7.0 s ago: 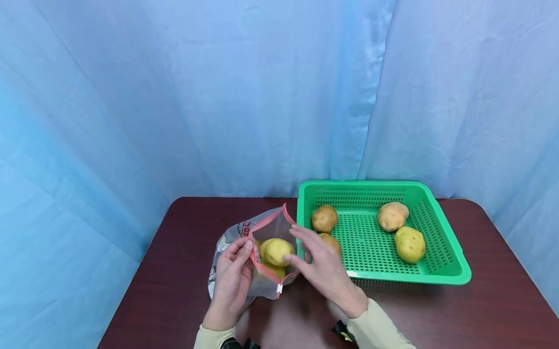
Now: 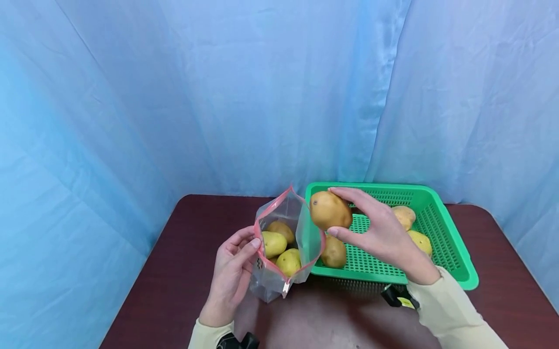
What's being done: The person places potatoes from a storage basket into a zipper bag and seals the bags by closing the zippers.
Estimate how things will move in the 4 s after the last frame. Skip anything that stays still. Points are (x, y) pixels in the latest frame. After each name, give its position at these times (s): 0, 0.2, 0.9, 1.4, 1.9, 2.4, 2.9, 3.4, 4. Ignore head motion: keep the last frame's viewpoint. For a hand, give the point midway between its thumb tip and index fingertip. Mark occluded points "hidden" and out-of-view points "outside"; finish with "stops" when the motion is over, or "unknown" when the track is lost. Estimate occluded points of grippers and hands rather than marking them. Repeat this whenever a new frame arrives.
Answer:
brown potato: (330, 210) (320, 218) (289, 231) (283, 240) (268, 264) (270, 270) (271, 281) stops
left hand: (264, 234) (264, 234) (264, 233) (263, 233) (261, 233) (253, 227) (263, 236) (266, 238) unknown
right hand: (334, 212) (324, 217) (293, 229) (284, 237) (317, 220) (318, 234) (315, 238) (331, 230) (338, 226)

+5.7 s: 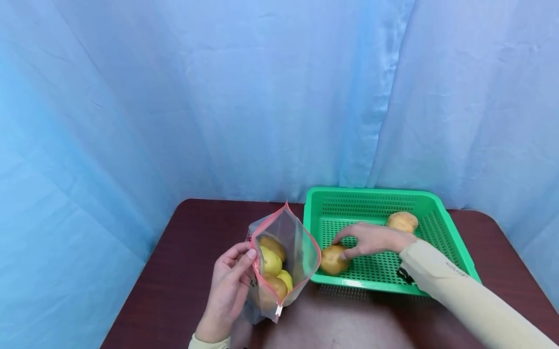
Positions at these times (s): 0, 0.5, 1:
brown potato: (335, 260) (334, 259) (337, 238)

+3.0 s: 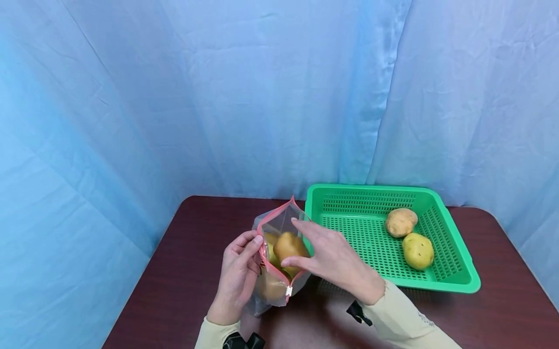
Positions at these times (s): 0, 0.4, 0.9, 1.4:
right hand: (292, 240) (319, 228) (308, 234) (316, 233)

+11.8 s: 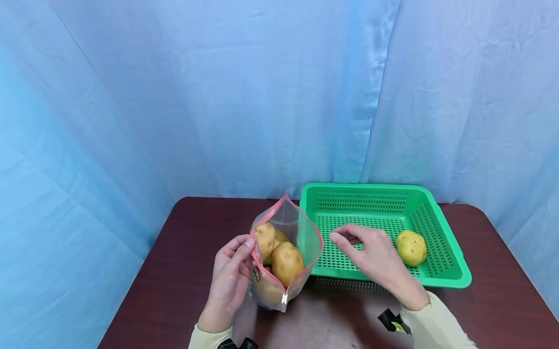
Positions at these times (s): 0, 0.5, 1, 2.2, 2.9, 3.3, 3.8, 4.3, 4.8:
round yellow speckled potato: (411, 248) (411, 248) (411, 248) (407, 245) (405, 248) (402, 245) (396, 237) (389, 230) (376, 229)
right hand: (335, 236) (367, 228) (384, 232) (397, 242) (402, 248) (399, 245) (394, 237) (390, 232) (380, 232)

